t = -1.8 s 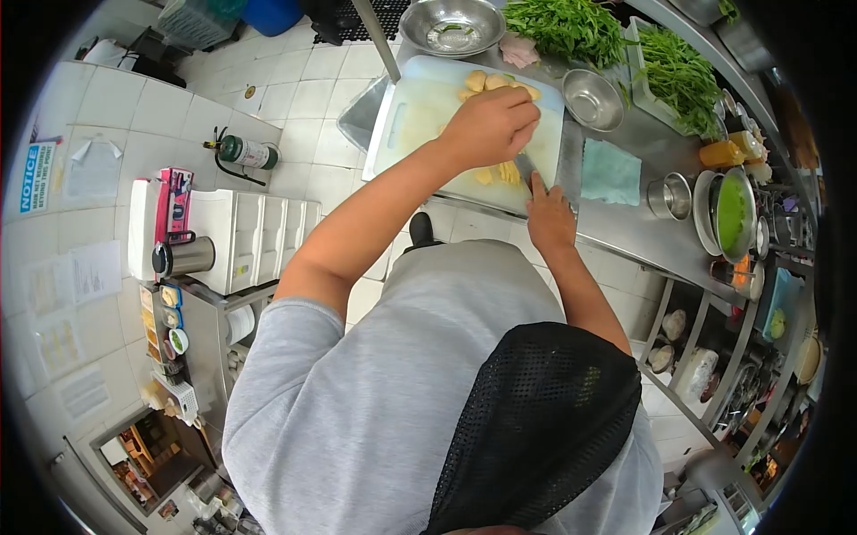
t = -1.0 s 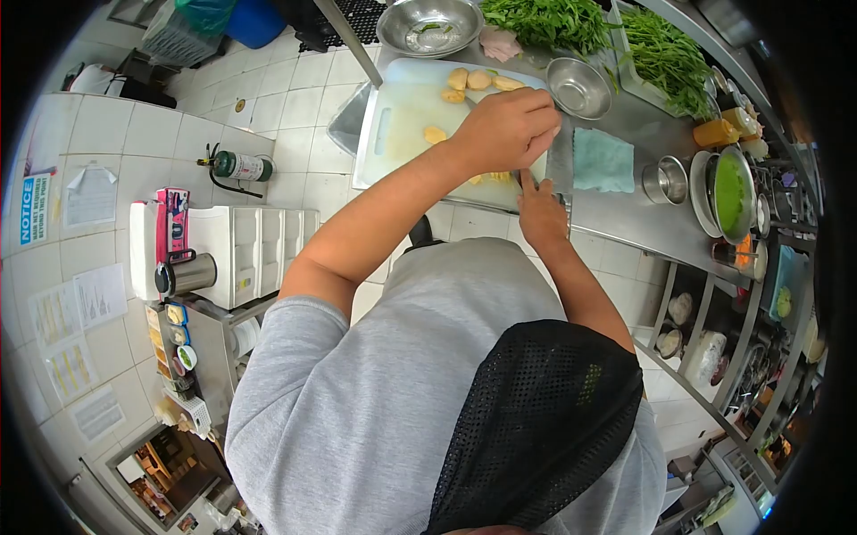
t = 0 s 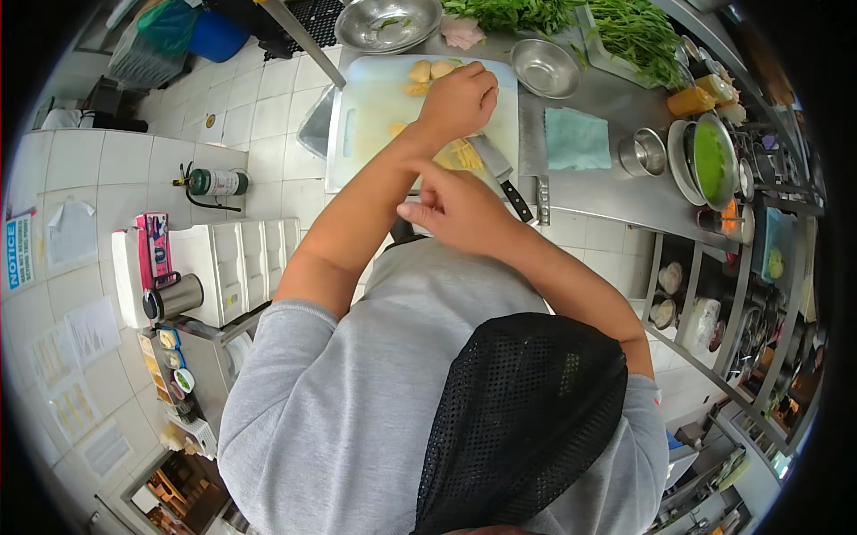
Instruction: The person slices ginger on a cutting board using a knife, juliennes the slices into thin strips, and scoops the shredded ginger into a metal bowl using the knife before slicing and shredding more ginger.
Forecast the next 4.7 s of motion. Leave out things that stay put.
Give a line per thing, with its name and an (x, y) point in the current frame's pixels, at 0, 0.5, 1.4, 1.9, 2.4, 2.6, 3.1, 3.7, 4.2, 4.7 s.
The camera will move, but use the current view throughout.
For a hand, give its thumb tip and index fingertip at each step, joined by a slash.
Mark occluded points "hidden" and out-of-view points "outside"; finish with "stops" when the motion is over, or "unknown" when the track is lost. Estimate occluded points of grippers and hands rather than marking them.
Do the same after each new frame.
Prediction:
black-handled chef's knife: (497, 165) (497, 165) (499, 150) (498, 160) (549, 198) (564, 201) (537, 201) (438, 165) (471, 152) (525, 185)
left hand: (495, 88)/(493, 86) (494, 91)/(491, 92) (453, 172)/(453, 160) (480, 171)/(485, 141) (487, 170)/(491, 135) (488, 163)/(489, 126) (508, 187)/(507, 140) (389, 143)/(384, 99) (298, 80)/(293, 72) (419, 158)/(421, 145)
right hand: (405, 220)/(396, 177) (401, 217)/(399, 176) (529, 203)/(527, 166) (529, 217)/(526, 179) (595, 257)/(584, 220) (599, 261)/(583, 232) (576, 233)/(552, 213) (495, 185)/(459, 173) (510, 206)/(494, 182) (534, 223)/(538, 222)

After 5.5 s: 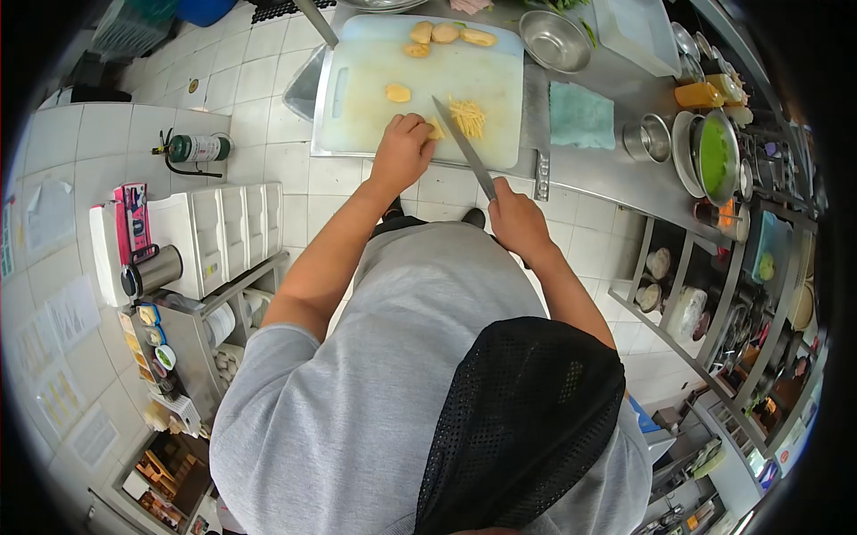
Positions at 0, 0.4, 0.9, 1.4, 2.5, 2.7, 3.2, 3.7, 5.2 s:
black-handled chef's knife: (474, 162) (466, 151) (463, 147) (465, 154) (464, 155) (456, 142) stops
right hand: (494, 200)/(498, 191) (488, 192)/(494, 183) (488, 190)/(491, 179) (485, 196)/(491, 184) (485, 197)/(492, 185) (477, 185)/(484, 170) (479, 189)/(486, 177) stops

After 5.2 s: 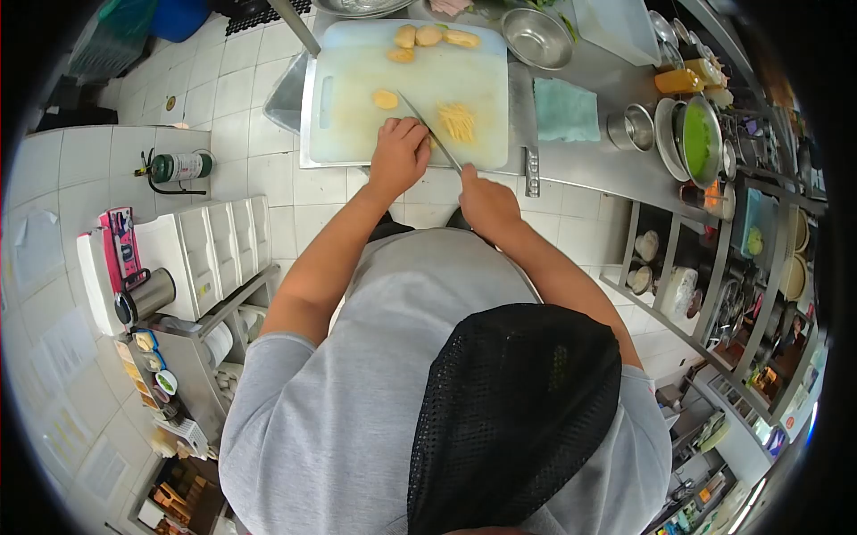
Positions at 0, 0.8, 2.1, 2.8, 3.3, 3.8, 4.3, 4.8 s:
peeled ginger chunk: (386, 99) (386, 99) (386, 99) (386, 99) (386, 99) (386, 99) (387, 98) (367, 85)
left hand: (426, 140)/(428, 131) (423, 142)/(426, 131) (423, 142)/(426, 133) (421, 143)/(424, 132) (419, 141)/(423, 130) (416, 146)/(422, 134) (381, 97)/(383, 87) (394, 124)/(396, 113)

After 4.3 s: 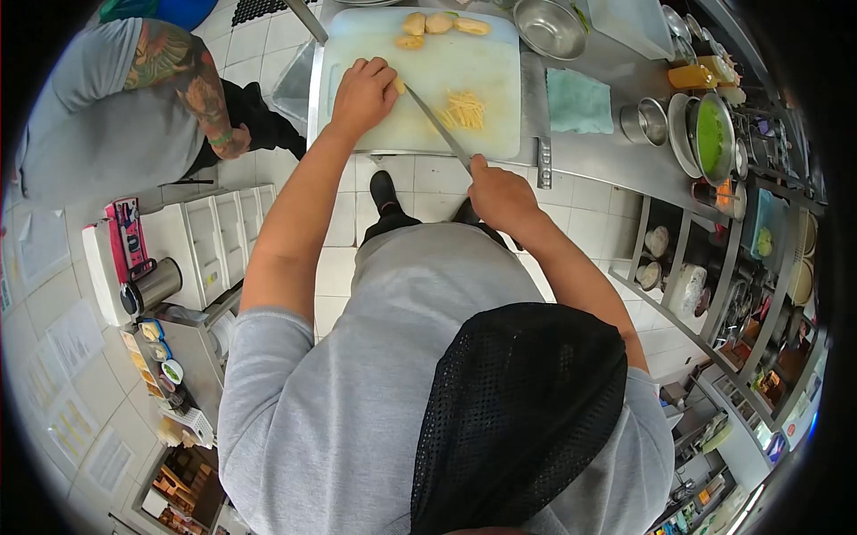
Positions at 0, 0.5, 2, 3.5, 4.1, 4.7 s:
black-handled chef's knife: (453, 144) (453, 142) (449, 141) (559, 157) (512, 154) (483, 161)
peeled ginger chunk: (396, 86) (374, 72) stops
left hand: (391, 84)/(392, 74) (403, 112)/(406, 100) (418, 126)/(421, 117) (474, 110)/(480, 83) (456, 106)/(451, 80) (468, 98)/(462, 79)
right hand: (482, 184)/(484, 173) (482, 180)/(485, 171) (479, 177)/(480, 168) (582, 207)/(584, 180) (529, 195)/(528, 175) (489, 181)/(481, 184)

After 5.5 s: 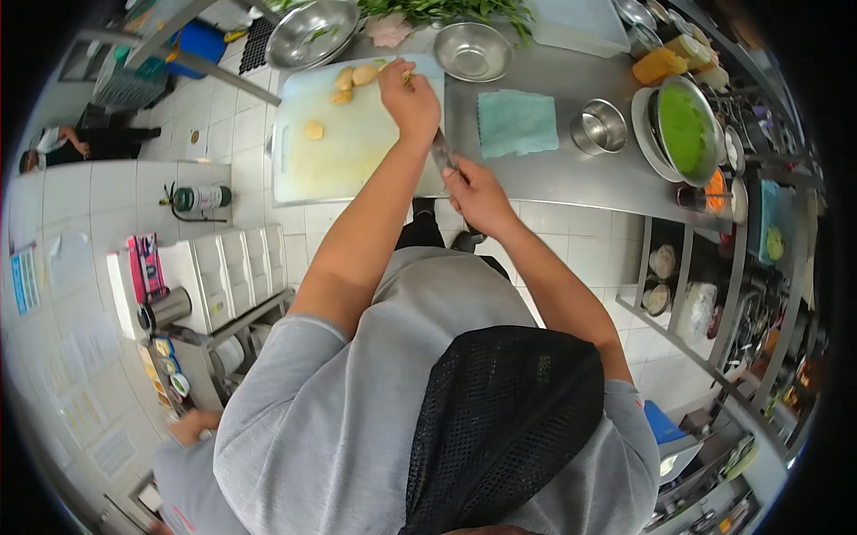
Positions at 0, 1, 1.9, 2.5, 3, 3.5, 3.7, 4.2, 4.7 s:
black-handled chef's knife: (439, 148) (524, 168) (433, 194) (373, 207) (337, 211) (248, 191) (258, 194) (357, 202) (422, 196)
pile of julienned ginger: (408, 80) (471, 60) stops
left hand: (414, 74)/(413, 63) (456, 6)/(462, 11) (246, 160)/(237, 153) (222, 124)/(216, 112) (206, 147)/(207, 140) (237, 199)/(238, 172) (212, 146)/(209, 125) (246, 128)/(237, 124) (330, 135)/(322, 124)
right hand: (444, 167)/(441, 171) (532, 197)/(515, 203) (448, 216)/(455, 219) (384, 239)/(391, 241) (346, 239)/(348, 244) (261, 206)/(267, 216) (272, 212)/(279, 221) (364, 232)/(368, 245) (435, 220)/(438, 220)

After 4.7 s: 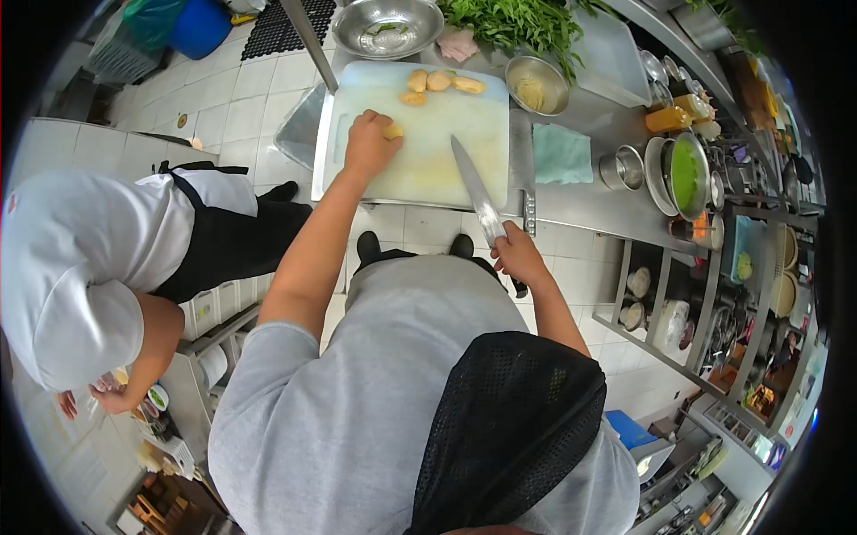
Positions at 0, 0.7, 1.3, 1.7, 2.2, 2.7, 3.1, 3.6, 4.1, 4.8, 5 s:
black-handled chef's knife: (485, 210) (480, 206) (477, 202) (473, 199) (471, 201) (466, 199) (459, 202) (480, 190) (482, 199) (477, 204) (473, 199)
peeled ginger chunk: (392, 131) (445, 166) stops
left hand: (399, 133)/(391, 119) (446, 195)/(443, 167) (444, 196)/(443, 165) (446, 195)/(443, 165) (446, 195)/(441, 165) (443, 196)/(444, 164) (440, 195)/(436, 163) (425, 195)/(418, 162) (448, 198)/(444, 165) unknown
right hand: (498, 234)/(496, 234) (488, 227)/(499, 237) (485, 221)/(490, 228) (479, 217)/(485, 225) (478, 217)/(483, 225) (474, 216)/(479, 223) (468, 219)/(476, 227) (492, 213)/(502, 222) (491, 221)/(500, 230) (486, 223)/(493, 231) (480, 217)/(486, 224)

